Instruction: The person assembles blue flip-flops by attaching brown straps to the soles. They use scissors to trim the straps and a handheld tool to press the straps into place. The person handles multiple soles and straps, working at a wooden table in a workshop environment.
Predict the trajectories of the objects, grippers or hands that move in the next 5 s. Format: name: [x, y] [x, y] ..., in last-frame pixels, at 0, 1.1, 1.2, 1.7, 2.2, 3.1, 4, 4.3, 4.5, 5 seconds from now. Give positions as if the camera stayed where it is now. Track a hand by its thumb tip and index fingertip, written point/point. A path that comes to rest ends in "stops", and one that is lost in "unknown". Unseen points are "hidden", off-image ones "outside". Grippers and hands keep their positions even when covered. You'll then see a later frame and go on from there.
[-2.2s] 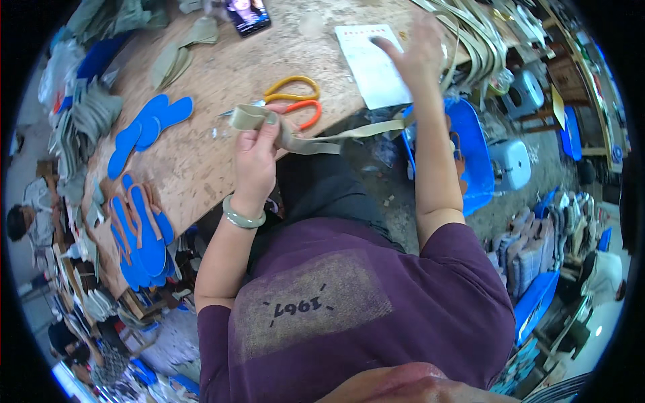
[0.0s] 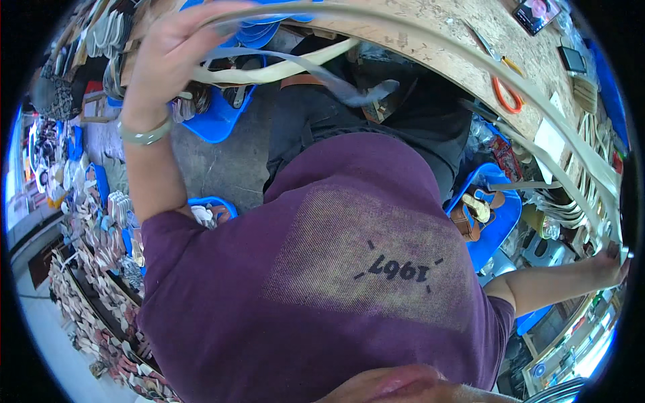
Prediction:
long brown strap with beige backing: [453, 45] [373, 85] [391, 64] [493, 114] [455, 69] [459, 54] [469, 60] [468, 61] [467, 64] [457, 60]
left hand: [230, 38]/[247, 11] [346, 86]/[346, 80] [376, 60]/[381, 57] [427, 71]/[427, 75] [469, 43]/[480, 49] [454, 35]/[468, 43] [459, 60]/[477, 49] [458, 64]/[476, 50] [460, 68]/[477, 54] [456, 35]/[467, 46]

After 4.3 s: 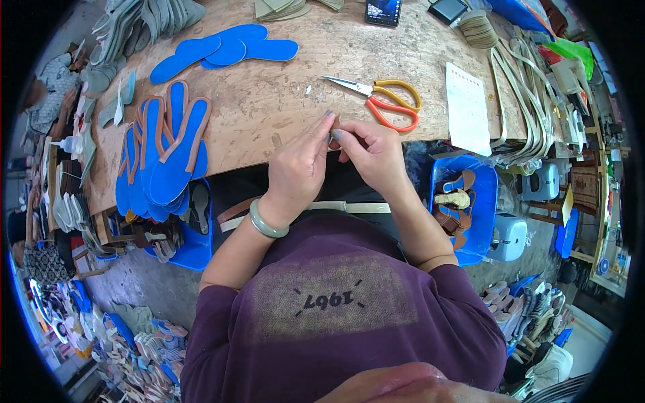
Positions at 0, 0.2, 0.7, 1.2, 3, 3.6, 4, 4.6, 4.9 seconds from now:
long brown strap with beige backing: [334, 131] [334, 134] [321, 142] [323, 140] [300, 260] [300, 206] [290, 224] [300, 192] [307, 195]
clear backing film strip: hidden hidden [328, 131] [336, 151] [413, 218] [400, 230] [384, 218] [313, 168] [386, 174]
left hand: [326, 142]/[333, 116] [329, 144]/[336, 119] [306, 120]/[324, 118] [305, 122]/[322, 121] [53, 293]/[54, 298] [276, 240]/[271, 234] [271, 217]/[273, 216] [292, 213]/[298, 198] [268, 215]/[263, 213]
right hand: [338, 134]/[331, 130] [342, 135]/[335, 132] [339, 143]/[335, 139] [339, 141]/[333, 160] [505, 195]/[501, 202] [461, 199]/[461, 198] [313, 217]/[308, 200] [325, 177]/[321, 171] [423, 168]/[422, 162]

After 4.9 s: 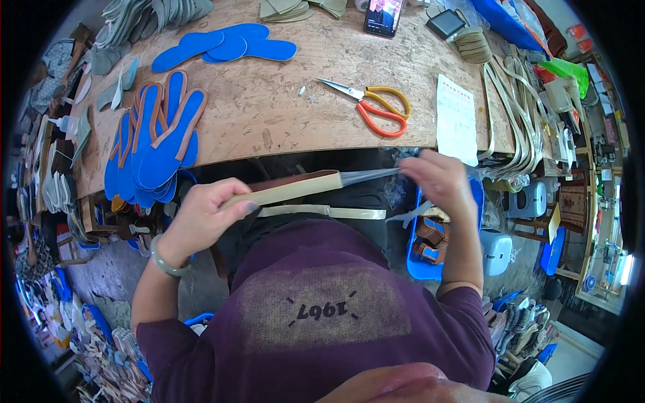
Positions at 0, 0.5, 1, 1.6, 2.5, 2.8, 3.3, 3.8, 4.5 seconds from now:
long brown strap with beige backing: [292, 189] [273, 199] [279, 200] [315, 189] [356, 175] [362, 163] [350, 137] [335, 177] [260, 180]
clear backing film strip: [371, 175] [425, 168] [411, 208] [377, 194] [377, 188] [410, 161] [387, 113] [405, 164] [396, 185]
left hand: [252, 206]/[248, 205] [160, 229]/[161, 231] [170, 232]/[169, 231] [272, 197]/[274, 190] [345, 177]/[347, 185] [346, 164]/[358, 166] [329, 145]/[337, 143] [325, 189]/[330, 190] [238, 174]/[249, 155]
right hand: [408, 172]/[407, 165] [521, 158]/[521, 154] [461, 183]/[460, 184] [368, 174]/[367, 164] [369, 200]/[366, 182] [357, 185]/[352, 164] [334, 200]/[322, 169] [443, 161]/[434, 164] [397, 214]/[397, 210]

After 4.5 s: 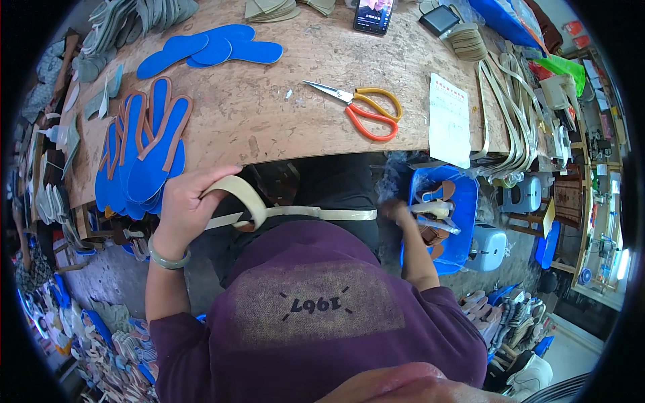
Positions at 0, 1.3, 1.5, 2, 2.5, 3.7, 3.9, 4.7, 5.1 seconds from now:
scissors with orange and yellow handles: [356, 103] [356, 103] [356, 103] [356, 103] [356, 103] [323, 200] [318, 203] [314, 94] [329, 73]
long brown strap with beige backing: [245, 194] [302, 223] [298, 232] [221, 192] [229, 182] [266, 170] [279, 181] [268, 195] [290, 199]
left hand: [222, 190]/[231, 171] [129, 257]/[132, 254] [112, 249]/[114, 244] [198, 170]/[204, 147] [157, 185]/[160, 177] [263, 170]/[270, 169] [272, 175]/[278, 177] [254, 176]/[261, 173] [286, 172]/[288, 166]
right hand: [395, 211]/[395, 207] [535, 148]/[535, 130] [516, 175]/[520, 165] [231, 207]/[213, 148] [311, 198]/[292, 186] [327, 242]/[326, 190] [318, 243]/[320, 189] [329, 88]/[321, 71] [187, 59]/[184, 50]

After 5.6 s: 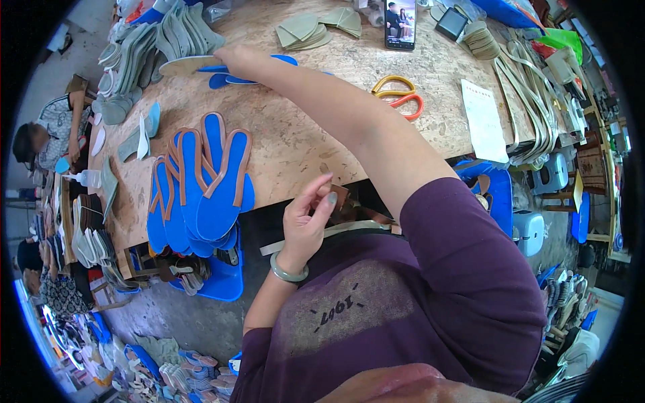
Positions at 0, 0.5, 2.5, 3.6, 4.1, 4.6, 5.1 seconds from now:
scissors with orange and yellow handles: [391, 97] [391, 97] [413, 163] [449, 161] [448, 130] [425, 168] [429, 176]
long brown strap with beige backing: [345, 201] [317, 187] [377, 216] [391, 217] [376, 216] [386, 228] [386, 229]
blue flip-flop sole: [197, 64] [262, 42] [351, 208] [375, 207] [365, 139] [357, 158] [359, 165]
left hand: [329, 198]/[331, 181] [278, 149]/[284, 122] [357, 210]/[367, 199] [376, 206]/[386, 198] [351, 189]/[364, 170] [351, 176]/[362, 178] [341, 175]/[352, 180]
right hand: [222, 64]/[218, 59] [291, 59]/[287, 44] [419, 181]/[411, 150] [435, 177]/[432, 144] [425, 149]/[425, 117] [412, 201]/[413, 152] [429, 194]/[420, 161]

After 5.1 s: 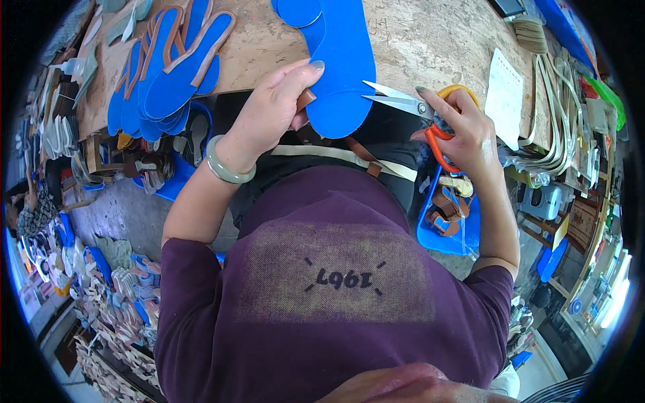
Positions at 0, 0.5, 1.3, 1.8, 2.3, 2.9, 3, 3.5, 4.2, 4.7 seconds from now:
scissors with orange and yellow handles: [427, 114] [429, 115] [439, 116] [430, 117] [430, 118] [431, 122] [439, 124] stops
blue flip-flop sole: [343, 55] [340, 58] [347, 62] [357, 63] [360, 62] [366, 63] [370, 63] [373, 63] [375, 64] [383, 67]
left hand: [317, 64]/[331, 79] [306, 61]/[327, 75] [314, 64]/[330, 80] [329, 65]/[341, 77] [328, 61]/[343, 73] [336, 63]/[348, 74] [337, 61]/[350, 66] [344, 61]/[354, 65] [344, 59]/[359, 59] [345, 64]/[363, 60]
right hand: [420, 136]/[423, 92] [422, 137]/[424, 95] [427, 136]/[433, 94] [424, 143]/[428, 99] [426, 142]/[427, 102] [425, 139]/[429, 102] [420, 144]/[430, 99] stops

